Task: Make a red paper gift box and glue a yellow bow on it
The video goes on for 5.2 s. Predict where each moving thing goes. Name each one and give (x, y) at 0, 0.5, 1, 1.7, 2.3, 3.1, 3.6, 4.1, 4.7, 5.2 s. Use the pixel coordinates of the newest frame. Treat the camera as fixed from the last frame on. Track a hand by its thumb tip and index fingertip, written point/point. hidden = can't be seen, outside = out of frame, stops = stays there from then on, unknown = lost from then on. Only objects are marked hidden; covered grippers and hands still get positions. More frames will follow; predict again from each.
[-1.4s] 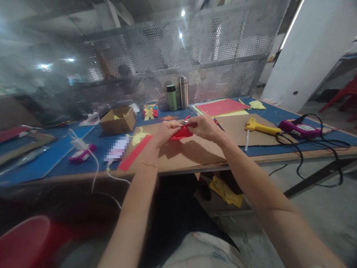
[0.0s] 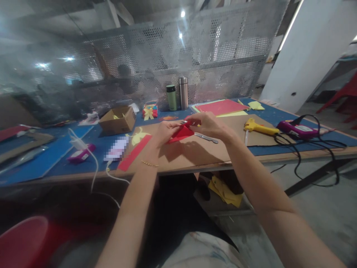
yellow hot glue gun: (258, 127) (258, 127) (251, 123) (218, 130) (209, 136) stops
right hand: (190, 127)/(184, 126) (269, 114)/(264, 119) (249, 129)/(251, 129) (224, 140)/(213, 132) (217, 146)/(206, 139) (214, 144)/(206, 138) stops

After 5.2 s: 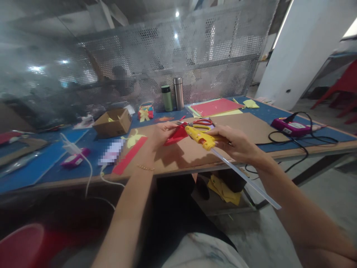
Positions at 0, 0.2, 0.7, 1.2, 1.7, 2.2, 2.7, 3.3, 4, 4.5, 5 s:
yellow hot glue gun: (201, 138) (201, 137) (207, 135) (232, 129) (240, 130) stops
left hand: (183, 129)/(182, 128) (183, 129)/(182, 128) (181, 127)/(181, 127) (182, 128)/(181, 128) (183, 131)/(184, 129) (184, 130)/(185, 131) (184, 130)/(184, 130) (185, 132)/(185, 135) stops
right hand: (210, 142)/(202, 138) (210, 142)/(203, 138) (217, 141)/(208, 136) (237, 130)/(234, 129) (193, 119)/(195, 122) (184, 127)/(186, 127) (183, 129)/(185, 128) (183, 129)/(188, 131) (187, 130)/(187, 132) stops

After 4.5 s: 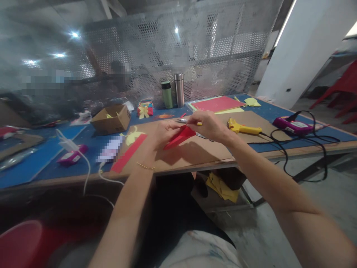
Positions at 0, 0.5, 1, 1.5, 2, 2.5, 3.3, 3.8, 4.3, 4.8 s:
folded red paper box: (181, 136) (181, 135) (182, 136) (183, 136) (182, 137) (179, 132) (179, 134) (173, 121) (167, 121) (174, 122)
left hand: (186, 129)/(186, 133) (186, 129)/(186, 132) (187, 129)/(187, 133) (188, 130)/(188, 133) (188, 131)/(188, 135) (183, 125)/(184, 125) (185, 129)/(185, 130) (164, 116)/(168, 117) (161, 113)/(164, 116) (160, 110)/(163, 108)
right hand: (190, 126)/(188, 129) (190, 127)/(188, 129) (190, 127)/(190, 130) (191, 128)/(190, 131) (190, 127)/(191, 132) (189, 122)/(188, 125) (187, 124)/(188, 129) (174, 130)/(171, 124) (159, 114)/(167, 125) (176, 116)/(180, 121)

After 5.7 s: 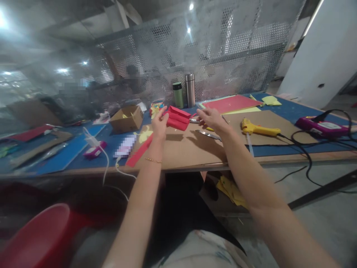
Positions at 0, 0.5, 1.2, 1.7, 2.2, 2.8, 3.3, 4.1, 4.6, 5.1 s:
folded red paper box: (177, 118) (181, 119) (183, 123) (183, 120) (184, 121) (184, 129) (176, 145) (176, 146) (175, 146) (162, 141)
long red paper strip: (140, 151) (140, 151) (140, 151) (140, 151) (140, 151) (140, 151) (145, 147) (153, 141) (142, 152) (146, 141)
left hand: (170, 112)/(166, 106) (173, 115)/(170, 110) (178, 118)/(177, 118) (180, 118)/(179, 117) unknown
right hand: (195, 110)/(196, 118) (190, 122)/(188, 114) (185, 117)/(188, 120) (187, 116)/(189, 118) (186, 118)/(190, 120) (194, 108)/(196, 114) (210, 105)/(208, 106) (205, 102)/(207, 110) (180, 145)/(178, 137) (180, 135)/(179, 135)

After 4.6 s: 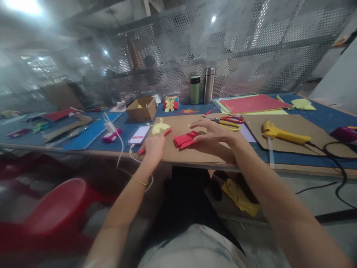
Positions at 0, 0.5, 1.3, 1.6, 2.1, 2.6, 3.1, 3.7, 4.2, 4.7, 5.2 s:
folded red paper box: (186, 140) (174, 132) stops
long red paper strip: (153, 141) (159, 131) (192, 148) (189, 146) (189, 148) (189, 148) (190, 147) (189, 147) (189, 148) (189, 147) (195, 146)
left hand: (157, 141)/(160, 138) (148, 135)/(150, 132) (190, 149)/(193, 151) (173, 151)/(176, 152) (172, 150)/(174, 154) (173, 148)/(173, 152) (173, 148)/(172, 151) (173, 146)/(172, 151) (173, 147)/(171, 151) (173, 145)/(171, 148) (175, 145)/(178, 148)
right hand: (192, 139)/(191, 132) (192, 130)/(192, 130) (202, 151)/(197, 153) (207, 150)/(206, 157) (207, 149)/(211, 156) (207, 147)/(209, 151) (208, 148)/(210, 151) (208, 147)/(211, 151) (208, 147)/(211, 151) (209, 145)/(212, 150) (216, 145)/(213, 146)

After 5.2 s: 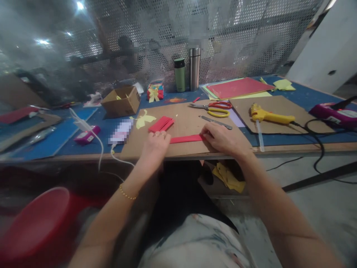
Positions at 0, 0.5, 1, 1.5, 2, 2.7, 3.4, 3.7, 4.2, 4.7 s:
left hand: (163, 140)/(167, 142) (169, 153)/(183, 139) (170, 152)/(177, 139) (162, 152)/(161, 145) (165, 143)/(164, 143) (168, 137)/(171, 140) (166, 135)/(170, 138) (167, 142)/(171, 143) (188, 149)/(182, 136) (187, 151)/(179, 138)
right hand: (206, 134)/(203, 137) (205, 133)/(201, 135) (189, 154)/(188, 143) (194, 150)/(194, 144) (194, 140)/(199, 146) (196, 133)/(197, 139) (195, 132)/(197, 135) (204, 132)/(202, 135) (190, 146)/(183, 139) (187, 154)/(187, 138)

